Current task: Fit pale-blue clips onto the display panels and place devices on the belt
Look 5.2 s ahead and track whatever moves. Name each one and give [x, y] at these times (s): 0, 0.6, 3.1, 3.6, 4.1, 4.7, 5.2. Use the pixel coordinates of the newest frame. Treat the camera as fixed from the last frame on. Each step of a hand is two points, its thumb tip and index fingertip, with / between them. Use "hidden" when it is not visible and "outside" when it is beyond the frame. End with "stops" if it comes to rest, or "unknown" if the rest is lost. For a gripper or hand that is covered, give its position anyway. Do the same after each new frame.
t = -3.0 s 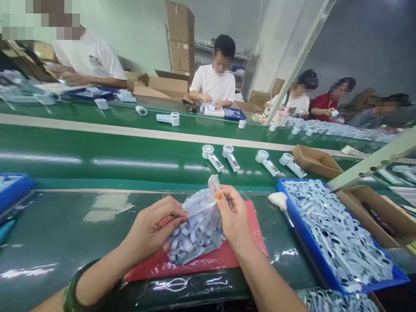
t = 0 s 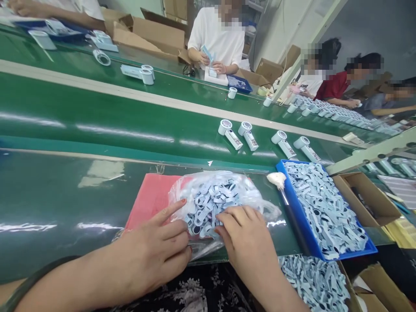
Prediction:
pale-blue plastic clip: hidden hidden [234, 210] [226, 212] [224, 219] [217, 208] hidden
left hand: [178, 250]/[194, 261] [193, 251]/[208, 242] [219, 211]/[226, 210] [221, 207]/[228, 206] [221, 216]/[228, 211] [206, 211]/[210, 220] [181, 228]/[186, 239]
right hand: [220, 226]/[219, 224] [219, 227]/[219, 227] [239, 212]/[225, 212] [235, 209]/[221, 216] [233, 215]/[219, 218] [227, 204]/[215, 207] [210, 220]/[207, 222]

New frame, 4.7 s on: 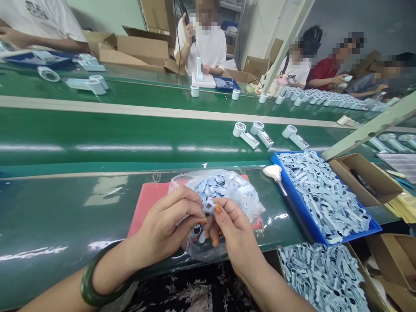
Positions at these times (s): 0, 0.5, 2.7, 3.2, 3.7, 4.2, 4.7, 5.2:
pale-blue plastic clip: hidden hidden hidden hidden [337, 220] [319, 224] [262, 224] [227, 209]
left hand: [197, 211]/[202, 218] [178, 231]/[182, 240] [398, 99]/[384, 104] [400, 100]/[388, 102] [409, 183]/[384, 173] [332, 229]/[329, 226] [266, 225]/[268, 222] [211, 207]/[221, 213]
right hand: [217, 201]/[209, 207] [208, 220]/[205, 222] unknown

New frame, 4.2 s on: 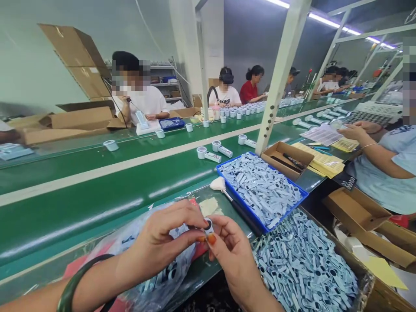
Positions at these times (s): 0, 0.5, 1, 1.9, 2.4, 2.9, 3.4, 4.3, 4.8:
pale-blue plastic clip: [209, 229] [148, 259] [113, 260] hidden hidden hidden hidden hidden hidden
left hand: [207, 230]/[209, 229] [138, 259]/[145, 254] [94, 267]/[104, 268] outside [87, 289]/[95, 267] [104, 281]/[101, 240] [102, 282]/[98, 250] [113, 269]/[101, 236] [102, 272]/[80, 251]
right hand: [209, 232]/[205, 220] [141, 273]/[154, 259] [102, 270]/[120, 253] [153, 286]/[153, 291] [135, 259]/[136, 242] [122, 271]/[130, 269] [111, 279]/[134, 271] [121, 273]/[133, 263] [120, 265]/[131, 257]

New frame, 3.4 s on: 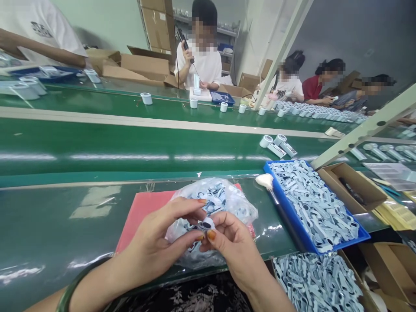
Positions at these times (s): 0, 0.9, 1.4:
left hand: [198, 228]/[203, 201] [205, 222]/[207, 191] [194, 219]/[201, 199]
right hand: [208, 231]/[208, 228] [213, 229]/[208, 221] [208, 220]/[205, 215]

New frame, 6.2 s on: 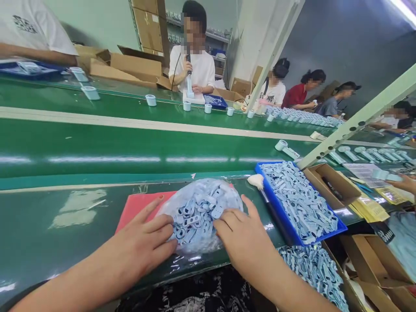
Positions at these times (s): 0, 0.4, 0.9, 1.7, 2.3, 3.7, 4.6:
pale-blue plastic clip: hidden hidden [198, 206] [196, 216] [197, 210] hidden hidden
left hand: [175, 247]/[177, 249] [160, 239]/[169, 248] [182, 223]/[189, 206] [192, 212]/[197, 209] unknown
right hand: [217, 229]/[212, 230] [190, 210]/[182, 203] [202, 202]/[192, 205] [198, 226]/[196, 216] [199, 217]/[197, 210] [189, 220]/[191, 219] [197, 211]/[191, 214]

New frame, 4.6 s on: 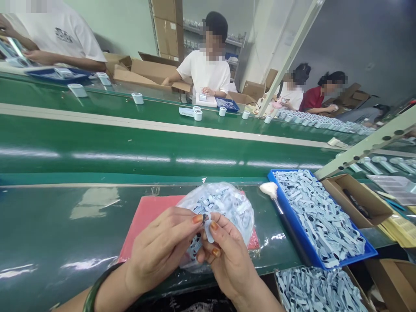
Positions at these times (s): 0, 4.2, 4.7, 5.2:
right hand: [212, 222]/[203, 223] [413, 130]/[404, 134] [404, 124]/[415, 123] [292, 191]/[284, 183]

